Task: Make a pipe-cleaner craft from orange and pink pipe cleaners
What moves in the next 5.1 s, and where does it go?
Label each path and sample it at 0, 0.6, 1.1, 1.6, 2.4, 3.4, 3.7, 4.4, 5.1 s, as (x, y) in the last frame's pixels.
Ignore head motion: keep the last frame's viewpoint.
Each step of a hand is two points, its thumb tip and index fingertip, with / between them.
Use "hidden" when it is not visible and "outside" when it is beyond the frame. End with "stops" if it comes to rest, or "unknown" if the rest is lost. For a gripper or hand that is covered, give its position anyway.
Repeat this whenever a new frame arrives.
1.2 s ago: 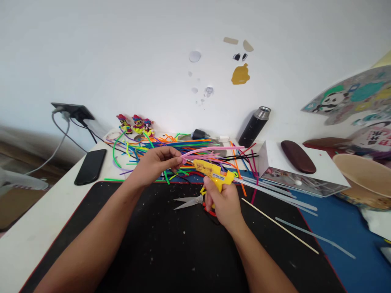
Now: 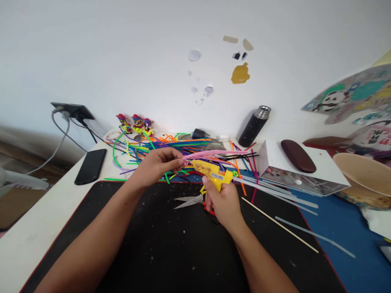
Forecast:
yellow hot glue gun: (213, 175) (215, 175) (214, 173) (212, 171) (230, 165) (214, 170) (211, 168) (195, 155) (198, 156)
pink pipe cleaner with coiled end: (206, 151) (206, 152) (201, 144) (204, 139) (187, 187) hidden hidden (199, 191) (199, 191)
translucent glue stick: (275, 192) (276, 193) (268, 188) (271, 197) (286, 202) (265, 190) (264, 192) (243, 171) (248, 188)
left hand: (187, 162)/(183, 163) (187, 162)/(183, 163) (182, 156)/(178, 159) (181, 154)/(177, 157) (174, 187)/(173, 189) (218, 184)/(212, 191) (216, 183)/(211, 187) (201, 160)/(197, 162) (205, 162)/(196, 173)
right hand: (201, 175)/(206, 197) (202, 175)/(209, 196) (206, 174)/(199, 183) (206, 170)/(201, 185) (228, 163)/(218, 168) (212, 172)/(203, 195) (210, 173)/(197, 186) (218, 170)/(209, 164) (226, 170)/(216, 183)

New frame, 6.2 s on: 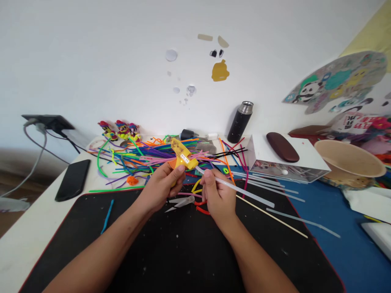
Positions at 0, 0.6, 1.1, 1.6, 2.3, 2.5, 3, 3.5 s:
yellow hot glue gun: (183, 157) (175, 153) (184, 161) (185, 163) (186, 165) (187, 165) (188, 163) (184, 160)
translucent glue stick: (235, 187) (216, 190) (214, 220) (213, 225) (218, 226) (222, 224) (224, 220) (224, 207)
left hand: (188, 164)/(180, 180) (179, 158)/(172, 175) (184, 168)/(182, 175) (185, 170)/(181, 178) (187, 169)/(178, 181) (188, 170)/(182, 180) (190, 169)/(185, 179) (187, 164)/(179, 177)
right hand: (206, 171)/(201, 186) (191, 176)/(196, 176) (188, 181)/(193, 164) (187, 182)/(191, 168) (188, 181)/(191, 168) (189, 181)/(192, 168) (190, 177)/(197, 166) (194, 177)/(196, 174)

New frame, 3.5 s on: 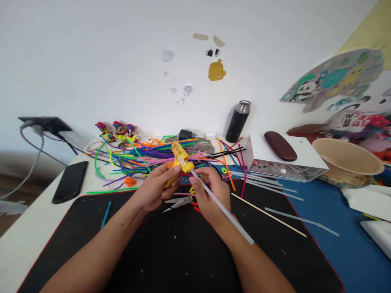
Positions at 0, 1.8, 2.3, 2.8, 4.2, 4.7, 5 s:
translucent glue stick: (221, 207) (233, 193) (231, 192) (229, 193) (227, 194) (220, 186) (225, 188)
left hand: (183, 164)/(175, 178) (187, 168)/(179, 183) (187, 169)/(181, 181) (189, 169)/(181, 183) (187, 167)/(180, 186) (181, 165)/(179, 180) (190, 173)/(187, 180)
right hand: (190, 177)/(193, 175) (200, 170)/(198, 182) (201, 169)/(196, 182) (200, 169)/(196, 183) (202, 168)/(198, 182) (192, 173)/(190, 183) (193, 172)/(190, 181)

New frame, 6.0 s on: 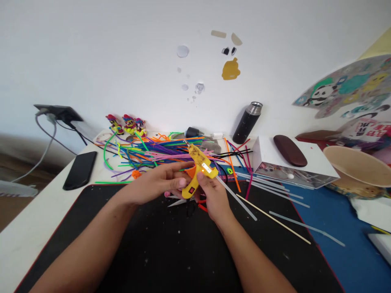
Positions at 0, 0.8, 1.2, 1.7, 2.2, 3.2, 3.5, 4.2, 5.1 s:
yellow hot glue gun: (200, 167) (209, 163) (206, 164) (204, 167) (213, 164) (205, 166) stops
pink pipe cleaner with coiled end: hidden (182, 190) (183, 189) (183, 134) (191, 138) (186, 128) (188, 129) (186, 133) (185, 125)
translucent glue stick: (236, 198) (248, 181) (247, 181) (248, 180) (250, 181) (248, 181) (254, 184) stops
left hand: (190, 181)/(198, 167) (168, 194)/(168, 191) (169, 188)/(167, 188) (175, 158)/(168, 159) (182, 162)/(179, 163) (181, 158)/(177, 156) (182, 159)/(179, 155) (180, 158)/(178, 155) (174, 154)/(171, 147)
right hand: (199, 172)/(194, 180) (215, 163)/(204, 179) (208, 165)/(200, 178) (202, 171)/(199, 183) (210, 165)/(203, 173) (203, 167)/(199, 184) (206, 164)/(200, 181) (205, 165)/(199, 187) (206, 165)/(198, 181)

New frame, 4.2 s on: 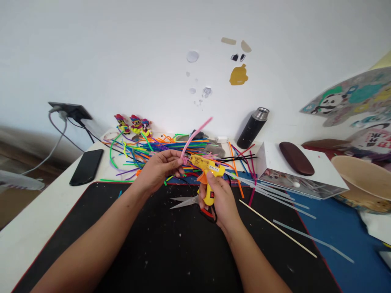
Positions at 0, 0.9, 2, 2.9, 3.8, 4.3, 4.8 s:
yellow hot glue gun: (208, 170) (210, 169) (210, 170) (210, 171) (208, 172) (207, 172) (172, 199)
pink pipe cleaner with coiled end: (193, 136) (192, 128) (203, 134) (202, 136) (202, 139) (201, 141) (184, 125)
translucent glue stick: (258, 189) (260, 189) (261, 188) (261, 187) (259, 188) (258, 189) (223, 232)
left hand: (186, 160)/(183, 157) (179, 156)/(177, 149) (186, 159)/(181, 155) (184, 158)/(179, 155) (182, 156)/(176, 153) (176, 152)/(171, 150) (165, 144)/(158, 142)
right hand: (210, 169)/(203, 191) (212, 169)/(202, 184) (207, 170)/(201, 183) (205, 173)/(199, 183) (203, 174)/(201, 191) (201, 174)/(198, 188) (166, 208)/(175, 201)

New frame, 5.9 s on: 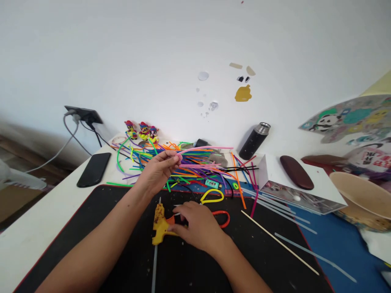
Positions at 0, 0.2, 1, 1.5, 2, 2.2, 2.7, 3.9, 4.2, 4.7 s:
pink pipe cleaner with coiled end: (203, 147) (205, 158) (227, 183) (227, 183) (227, 182) (228, 187) (226, 191) (229, 196) stops
left hand: (181, 158)/(176, 156) (185, 162)/(181, 160) (208, 193)/(205, 190) (207, 194)/(202, 195) (206, 191)/(199, 192) (205, 188)/(198, 188) (204, 182)/(198, 182) (210, 182)/(203, 183) stops
right hand: (167, 227)/(171, 213) (183, 201)/(183, 197) (213, 181)/(207, 186) (212, 182)/(206, 187) (212, 182)/(206, 187) (212, 182)/(204, 186) (210, 183)/(201, 185) stops

